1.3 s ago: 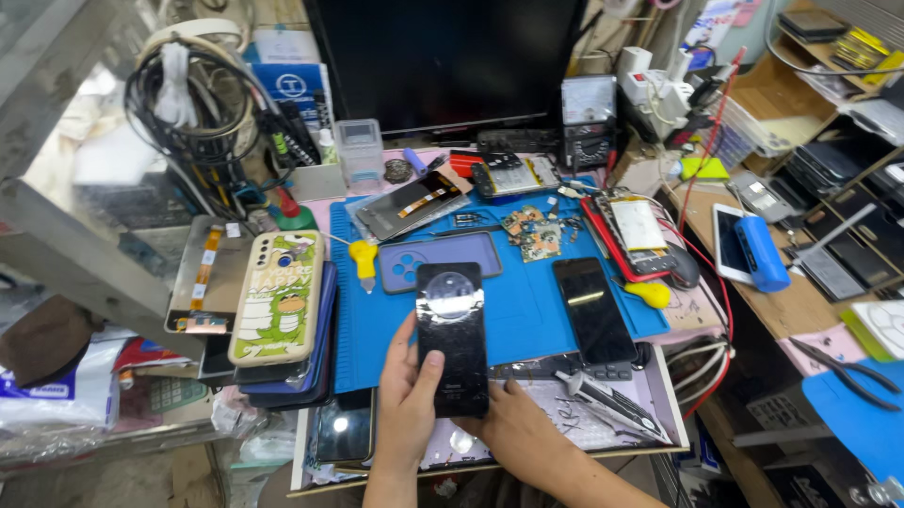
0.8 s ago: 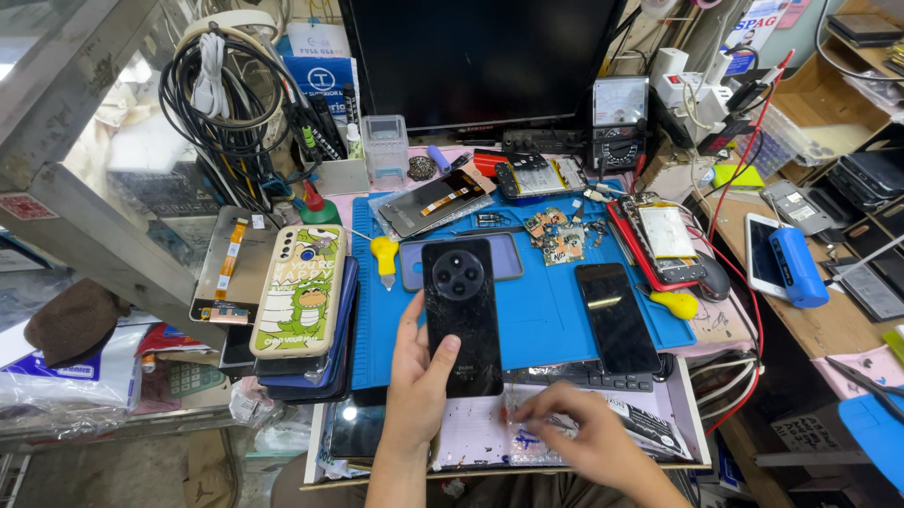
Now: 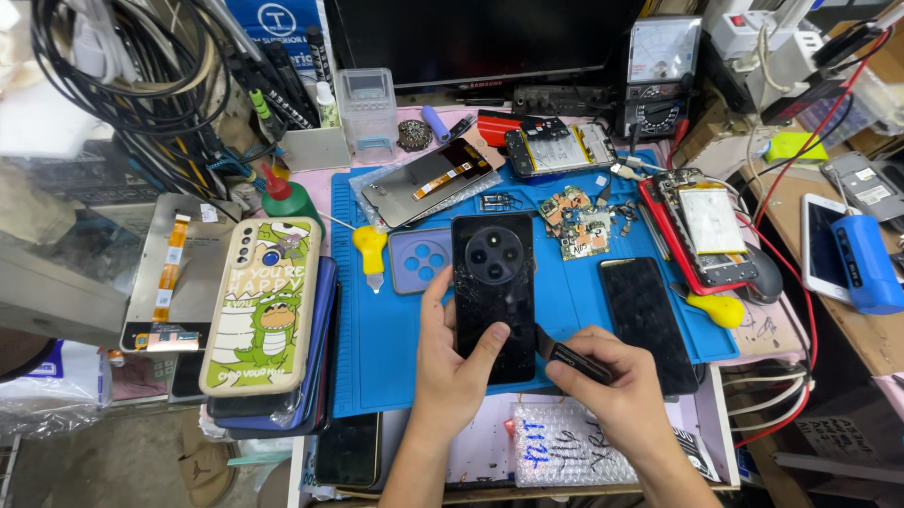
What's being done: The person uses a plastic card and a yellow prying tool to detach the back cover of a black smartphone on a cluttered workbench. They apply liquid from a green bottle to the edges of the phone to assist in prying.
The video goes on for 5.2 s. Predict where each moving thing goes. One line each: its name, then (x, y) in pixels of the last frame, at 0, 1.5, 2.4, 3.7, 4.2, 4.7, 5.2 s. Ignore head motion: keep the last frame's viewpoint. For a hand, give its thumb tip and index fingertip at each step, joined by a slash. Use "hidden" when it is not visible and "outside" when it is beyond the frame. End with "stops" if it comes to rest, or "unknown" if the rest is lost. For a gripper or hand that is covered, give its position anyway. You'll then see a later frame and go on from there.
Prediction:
black smartphone with round camera module: (494, 299) (509, 312) (486, 302) (481, 307) (477, 310) (475, 315) (467, 308)
black and blue pry card: (575, 358) (570, 312) (591, 353) (565, 356) (570, 353) (570, 357) (570, 349)
left hand: (504, 324)/(458, 266) (517, 341)/(512, 344) (500, 336)/(435, 270) (502, 341)/(469, 298) (491, 337)/(457, 293) (487, 337)/(452, 292) (483, 330)/(439, 290)
right hand: (546, 368)/(555, 361) (553, 331)/(549, 330) (555, 343)/(551, 336) (534, 336)/(543, 324) (534, 338)/(540, 329) (535, 355)/(536, 344) (534, 339)/(535, 331)

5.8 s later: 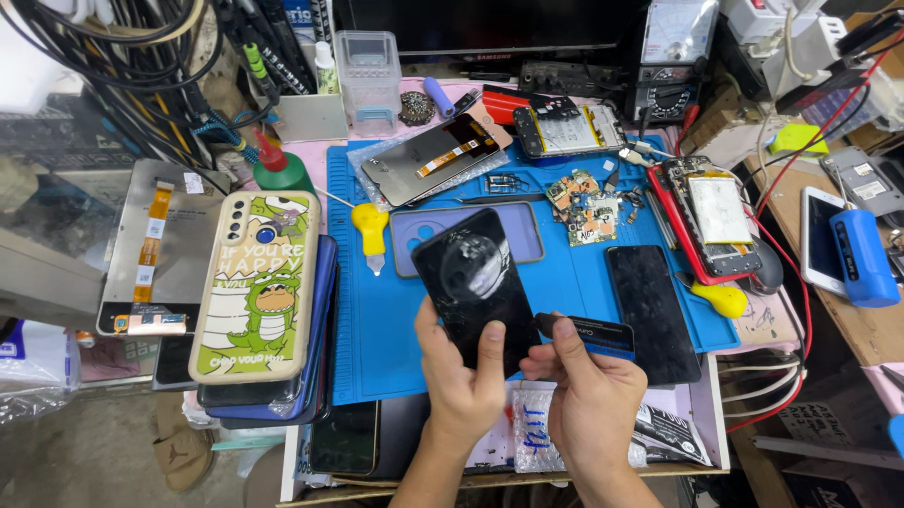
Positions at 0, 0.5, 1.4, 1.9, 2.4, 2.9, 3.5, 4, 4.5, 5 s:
black smartphone with round camera module: (476, 296) (476, 301) (489, 303) (501, 301) (484, 305) stops
black and blue pry card: (588, 336) (608, 354) (598, 340) (566, 358) (603, 336) (593, 338) (600, 353) (592, 362) (576, 356) (588, 337)
left hand: (495, 326)/(447, 284) (483, 316)/(447, 269) (510, 330)/(503, 305) (524, 344)/(518, 333) (483, 326)/(494, 336) (500, 341)/(488, 333) (502, 341)/(488, 332) (503, 339)/(490, 330) (506, 339)/(500, 328) (502, 342)/(491, 331)
right hand: (568, 325)/(556, 321) (567, 350)/(579, 311) (564, 336)/(561, 319) (539, 345)/(547, 326) (570, 336)/(568, 329) (566, 342)/(567, 329) (555, 352)/(560, 345) (553, 350)/(559, 340) (538, 340)/(545, 335) (545, 333)/(544, 327)

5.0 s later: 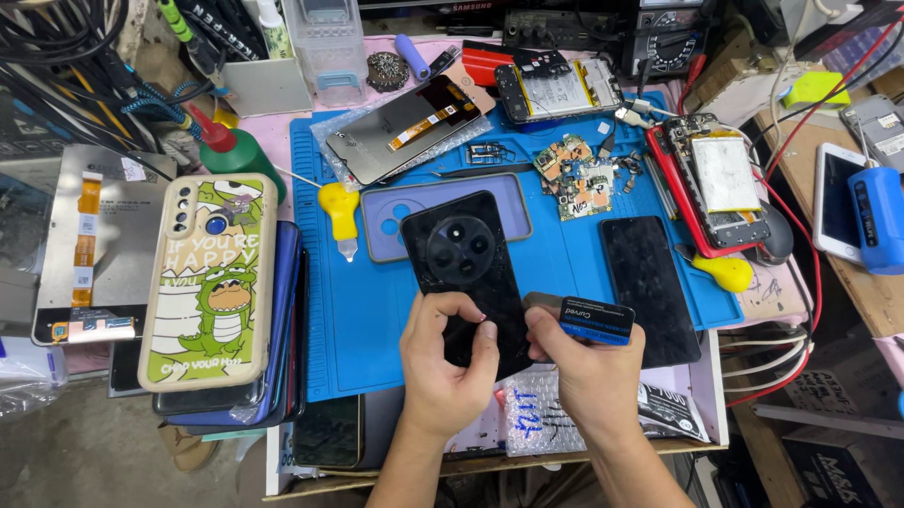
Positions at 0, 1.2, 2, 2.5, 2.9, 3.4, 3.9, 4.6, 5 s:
black and blue pry card: (581, 317) (583, 329) (582, 326) (583, 319) (583, 316) (583, 339) (570, 335) (582, 322) (588, 332)
right hand: (534, 315)/(534, 307) (539, 340)/(544, 332) (535, 328)/(536, 328) (534, 323)/(541, 322) (533, 321)/(538, 318) (532, 328)/(534, 326) (532, 309)/(543, 314) (532, 318)/(537, 315) (532, 321)/(536, 318)

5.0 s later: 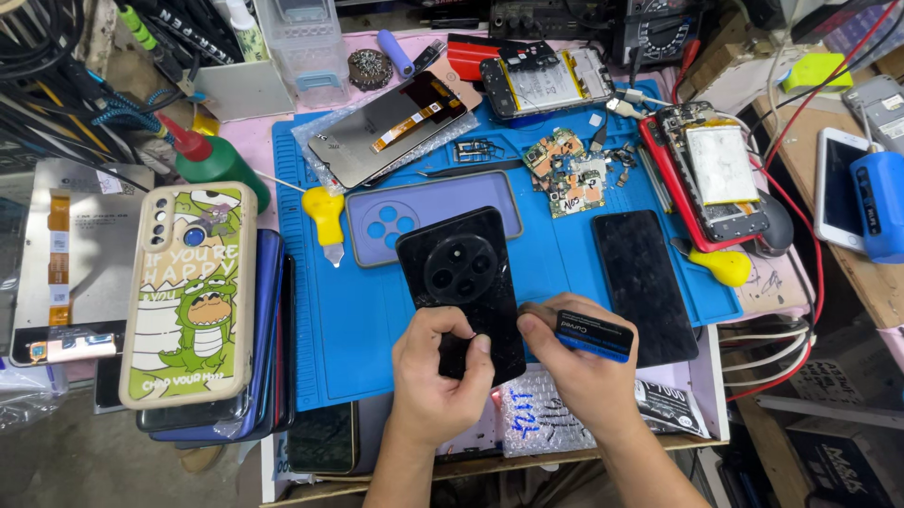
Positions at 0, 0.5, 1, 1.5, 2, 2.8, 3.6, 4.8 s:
black smartphone with round camera module: (462, 299) (464, 295) (462, 303) (464, 309) (465, 311) (433, 301) (428, 367) (478, 313)
black and blue pry card: (579, 330) (558, 320) (575, 306) (577, 313) (576, 314) (551, 293) stops
green bottle with red nozzle: (215, 167) (215, 167) (215, 167) (215, 167) (215, 167) (215, 167) (234, 156) (585, 226)
left hand: (481, 339)/(465, 328) (482, 340)/(469, 331) (479, 343)/(461, 331) (476, 348)/(455, 329) (476, 347)/(455, 327) (447, 321)/(416, 299) (418, 317)/(410, 308) (480, 308)/(468, 322)
right hand: (523, 320)/(527, 317) (516, 302)/(525, 302) (522, 310)/(527, 318) (524, 320)/(527, 324) (524, 322)/(535, 338) (515, 318)/(506, 295) (224, 197)/(155, 129) (626, 276)/(555, 248)

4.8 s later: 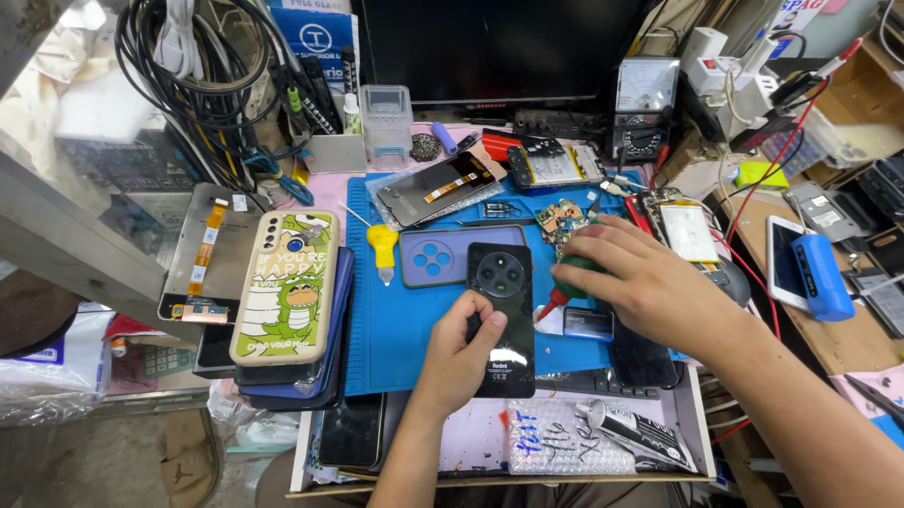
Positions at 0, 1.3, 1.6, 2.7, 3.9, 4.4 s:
black smartphone with round camera module: (500, 320) (481, 343) (483, 307) (500, 312) (499, 319) (496, 320)
green bottle with red nozzle: (582, 265) (339, 173) (323, 187) stops
left hand: (502, 316)/(491, 328) (483, 308)/(481, 302) (492, 310)/(476, 315) (515, 330)/(496, 328) (515, 337)/(493, 335) (513, 342)/(491, 342)
right hand: (609, 292)/(560, 265) (331, 192)/(326, 146) (387, 192)/(380, 161) (541, 324)/(541, 322) (542, 328)/(549, 326) (540, 320)/(545, 318)

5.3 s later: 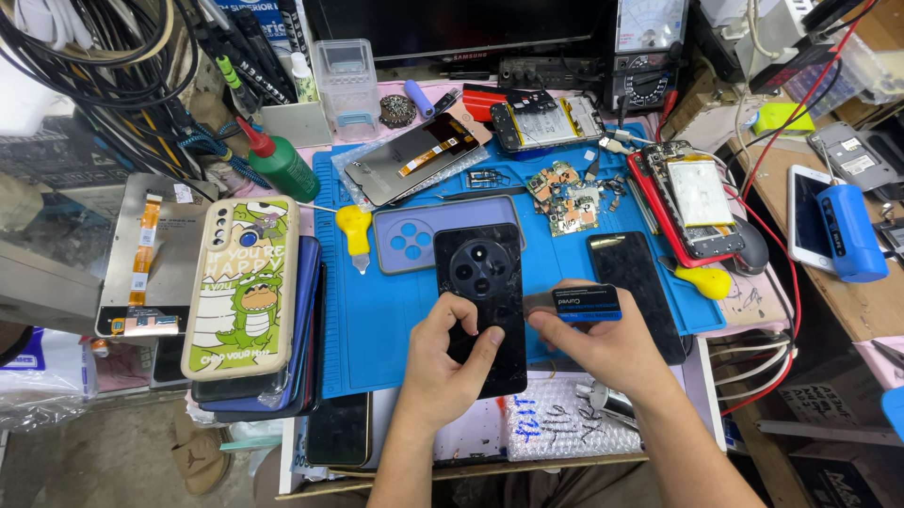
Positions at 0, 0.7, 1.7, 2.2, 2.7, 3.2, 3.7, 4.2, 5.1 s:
black and blue pry card: (573, 303) (576, 318) (562, 339) (567, 321) (567, 319) (564, 309) (570, 318) (571, 316) (564, 336)
right hand: (535, 320)/(545, 321) (534, 322)/(534, 321) (527, 329)/(532, 324) (529, 330)/(532, 328) (526, 325)/(531, 331) (524, 311)/(528, 320) (528, 339)/(536, 344) (532, 326)/(535, 324) (526, 333)/(532, 329)

